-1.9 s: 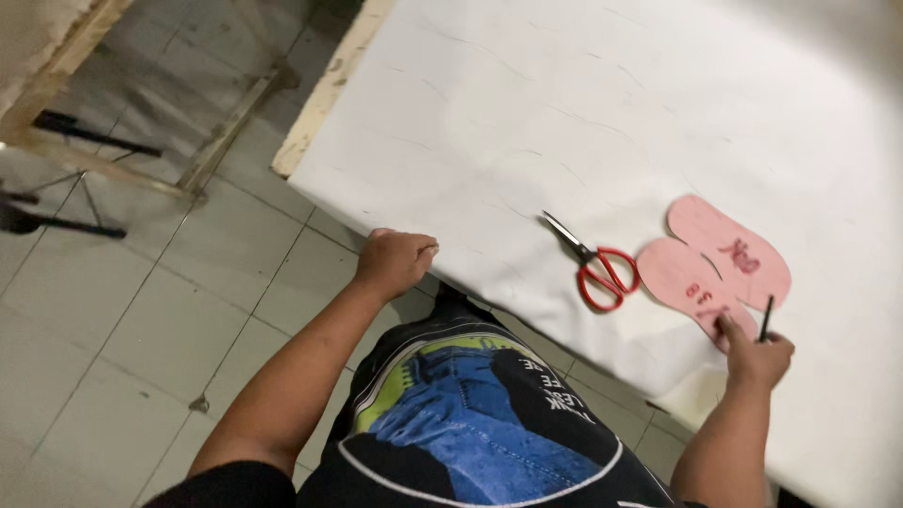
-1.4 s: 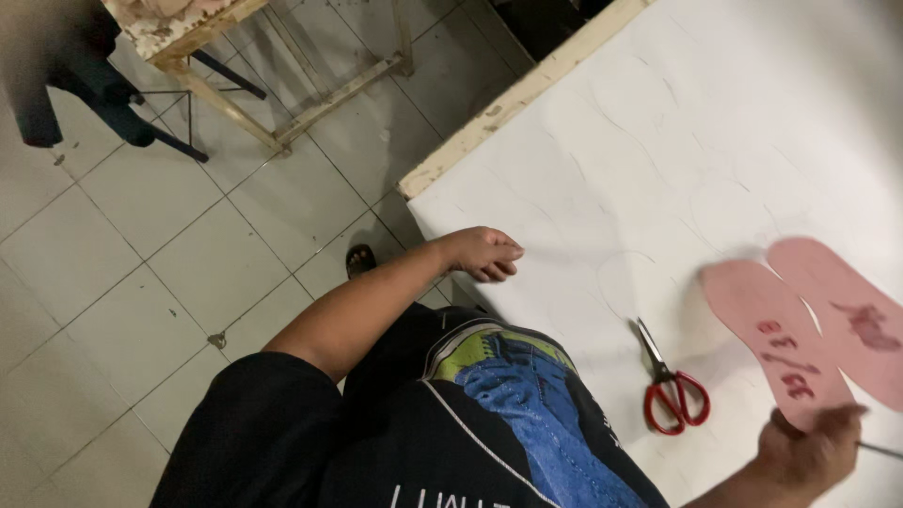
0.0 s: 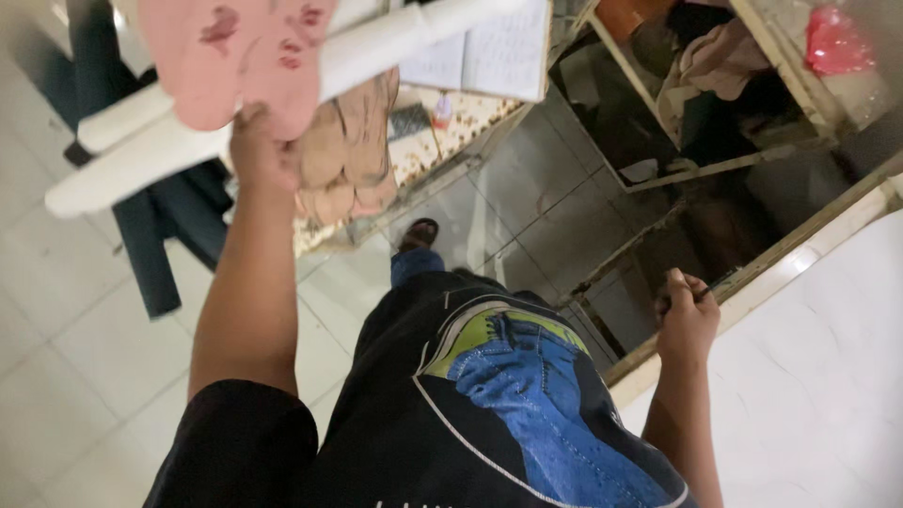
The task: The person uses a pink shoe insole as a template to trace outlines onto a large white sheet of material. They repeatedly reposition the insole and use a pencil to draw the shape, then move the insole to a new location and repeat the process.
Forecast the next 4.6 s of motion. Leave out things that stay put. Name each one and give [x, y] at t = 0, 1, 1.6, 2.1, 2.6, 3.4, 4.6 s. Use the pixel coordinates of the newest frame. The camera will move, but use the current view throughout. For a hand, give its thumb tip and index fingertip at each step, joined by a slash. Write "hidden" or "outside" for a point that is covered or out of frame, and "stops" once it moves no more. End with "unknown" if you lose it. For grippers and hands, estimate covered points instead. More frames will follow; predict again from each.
pink insole template pair marked 38: [243, 45] [229, 32] stops
black pencil: [683, 294] [471, 117] [441, 113] [442, 112] [445, 101] [517, 152] [525, 212]
long roll of white material: [261, 102] [250, 126] [233, 121] [230, 117] [228, 111] [225, 118] [283, 102]
left hand: [267, 100]/[259, 92] [377, 80]/[365, 57] [365, 62]/[362, 50] [367, 57]/[361, 45] [367, 54]/[362, 39] [367, 51]/[363, 38] [397, 106]/[405, 78]
right hand: [674, 269]/[669, 275] [489, 122]/[476, 96] [458, 107]/[439, 86] [456, 96]/[433, 85] [457, 97]/[442, 75] [505, 160]/[518, 157] [515, 216]/[522, 218]

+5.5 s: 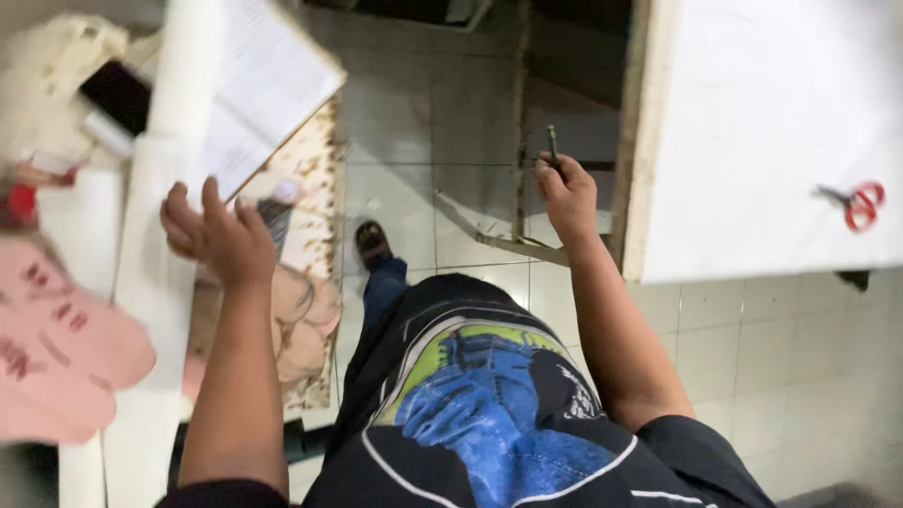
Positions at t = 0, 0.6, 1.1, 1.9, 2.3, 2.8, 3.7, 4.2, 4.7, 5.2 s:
red-handled scissors: [852, 203] [852, 203] [852, 203] [854, 187] [895, 139] outside outside stops
black pencil: [553, 150] [701, 329] [742, 338] outside outside outside outside outside outside outside
left hand: [244, 205]/[221, 181] [598, 290]/[611, 268] [693, 247]/[701, 207] [799, 188]/[816, 166] [830, 146]/[842, 122] [831, 152]/[835, 127] [845, 223]/[844, 200] [841, 221]/[838, 200] [842, 222]/[840, 199] [843, 223]/[846, 200]
right hand: [538, 163]/[536, 157] [690, 331]/[684, 320] [739, 340]/[730, 329] [893, 274]/[884, 270] outside outside outside outside outside outside

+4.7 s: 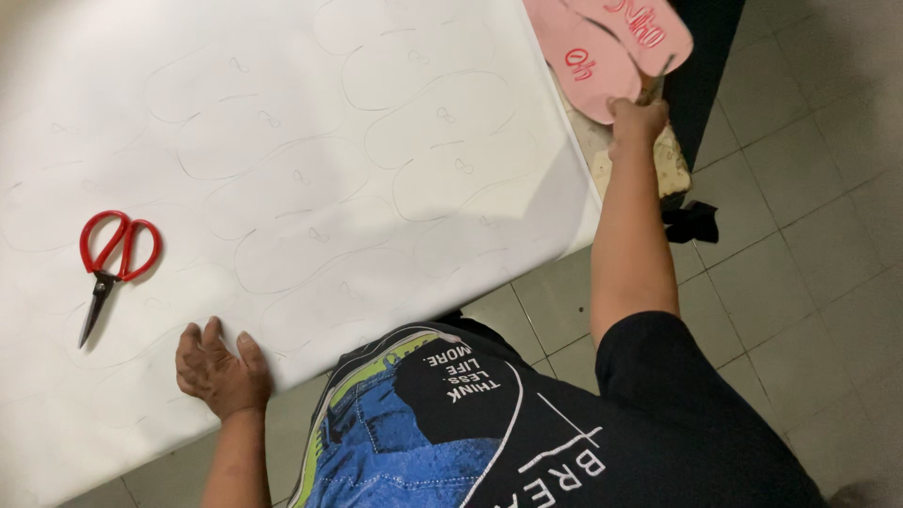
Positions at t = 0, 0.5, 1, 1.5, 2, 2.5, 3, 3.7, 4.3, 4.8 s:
pink insole template pair marked 40: [607, 42] [482, 115] [483, 112] [482, 110] [515, 41] [524, 27] [524, 27] hidden hidden hidden
black pencil: [638, 93] [491, 199] [491, 191] [494, 190] [555, 95] [600, 107] [589, 111] [635, 201] [586, 286] [552, 343]
large white sheet: [282, 190] [282, 190] [282, 190] [282, 190] [282, 190] [309, 187] [298, 221] [367, 263] [369, 303] [464, 281]
left hand: [247, 340]/[214, 321] [248, 340]/[216, 321] [252, 335]/[219, 316] [253, 333]/[222, 314] [265, 332]/[230, 313] [189, 393]/[221, 400] [195, 396]/[230, 404] [300, 357]/[267, 347] [402, 494]/[380, 482] [444, 480]/[424, 471]
right hand: [610, 89]/[640, 75] [505, 197]/[502, 188] [502, 190]/[501, 185] [504, 185]/[502, 181] [552, 105]/[547, 96] [579, 124]/[609, 116] [571, 132]/[592, 132] [609, 200]/[619, 208] [582, 221]/[583, 210] [540, 323]/[537, 320]

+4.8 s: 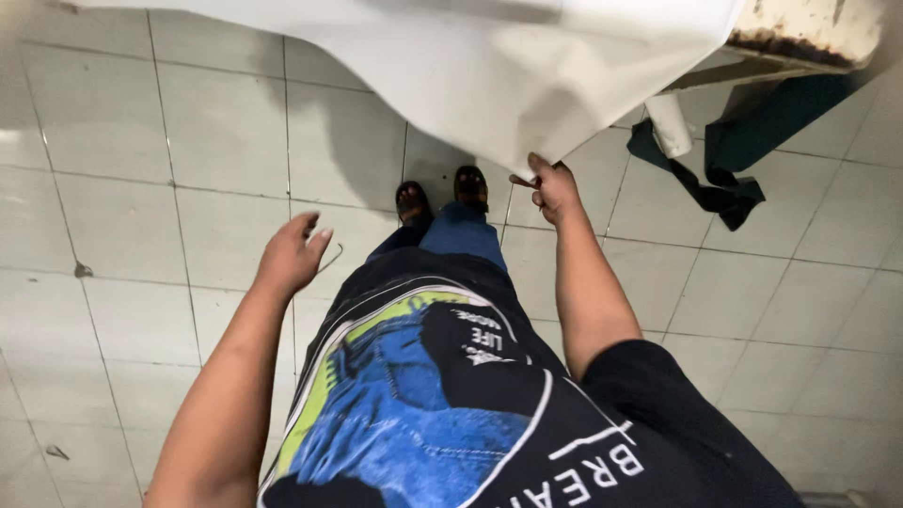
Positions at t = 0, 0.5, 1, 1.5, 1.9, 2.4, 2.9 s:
black pencil: [525, 182] [567, 239] [600, 238] [689, 158] [655, 173] [664, 119] [614, 153]
large white sheet: [480, 63] [462, 114] [492, 89] [518, 77] [490, 92] [510, 88] [507, 95]
left hand: [329, 231]/[316, 215] [348, 217]/[358, 228] [383, 206]/[407, 204] [312, 194]/[351, 161] [270, 257]/[308, 196] [358, 248]/[387, 225] [419, 255]/[350, 245]
right hand: [529, 149]/[527, 150] [563, 199]/[545, 205] [597, 191]/[575, 195] [653, 161]/[632, 159] [642, 139]/[629, 142] [626, 136]/[622, 143] [582, 172]/[581, 180]

